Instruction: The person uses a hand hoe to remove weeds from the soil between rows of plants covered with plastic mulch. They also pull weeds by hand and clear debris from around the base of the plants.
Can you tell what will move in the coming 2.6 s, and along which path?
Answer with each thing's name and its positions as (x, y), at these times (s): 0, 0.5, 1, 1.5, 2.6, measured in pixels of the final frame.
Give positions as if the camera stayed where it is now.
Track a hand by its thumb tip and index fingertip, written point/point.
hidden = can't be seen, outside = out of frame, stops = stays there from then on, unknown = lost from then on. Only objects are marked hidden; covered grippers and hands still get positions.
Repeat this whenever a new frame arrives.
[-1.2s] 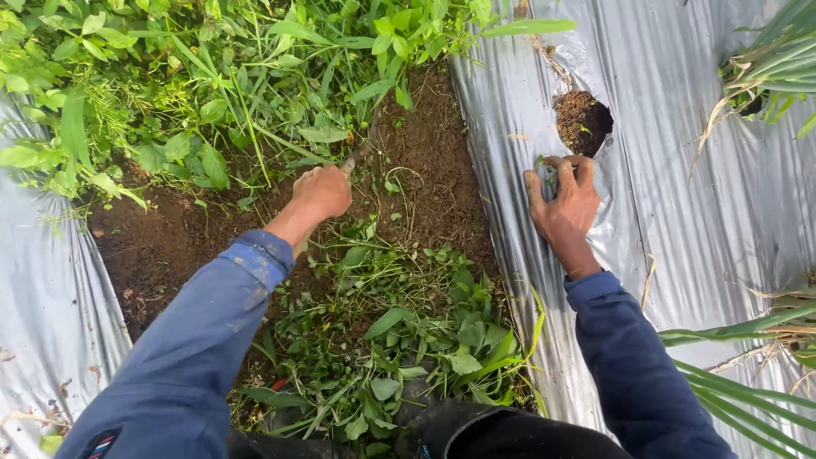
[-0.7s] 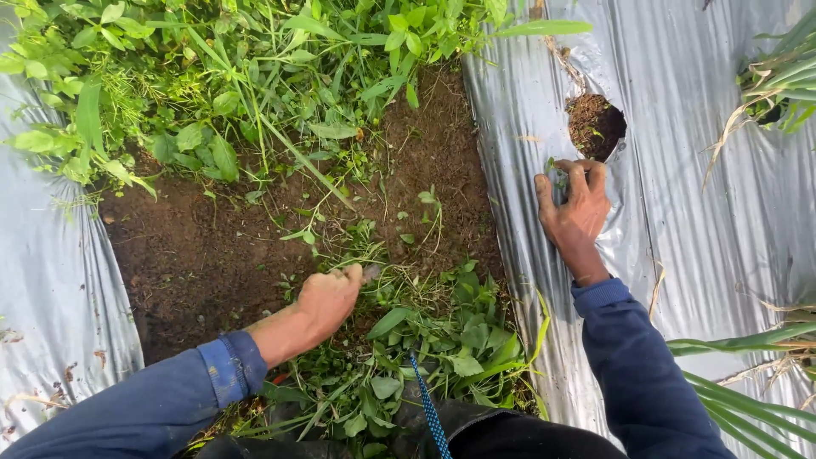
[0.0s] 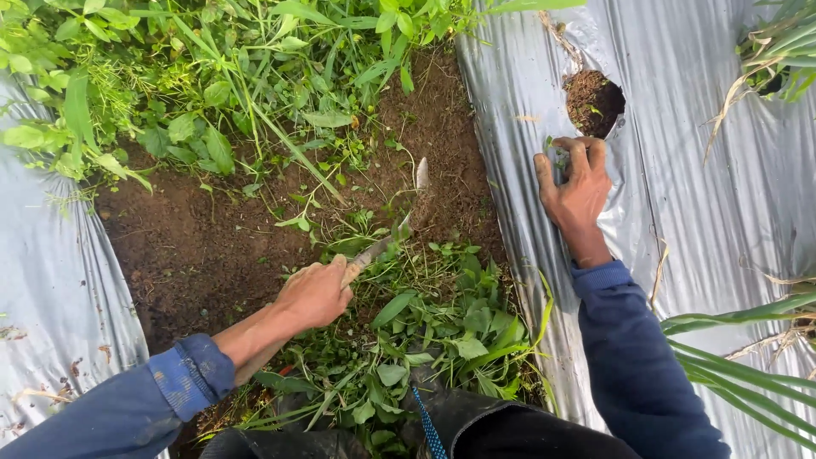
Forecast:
curved sickle-like hand hoe with wooden handle: (366, 258) (373, 279) (369, 256) (363, 179) (354, 224)
left hand: (345, 293)/(340, 275) (349, 323)/(346, 298) (360, 286)/(350, 267) (356, 216)/(352, 206) (334, 258)/(347, 226)
right hand: (539, 155)/(557, 146) (425, 229)/(433, 205) (412, 305)/(415, 301) (407, 275)/(418, 271) (405, 294)/(426, 298)

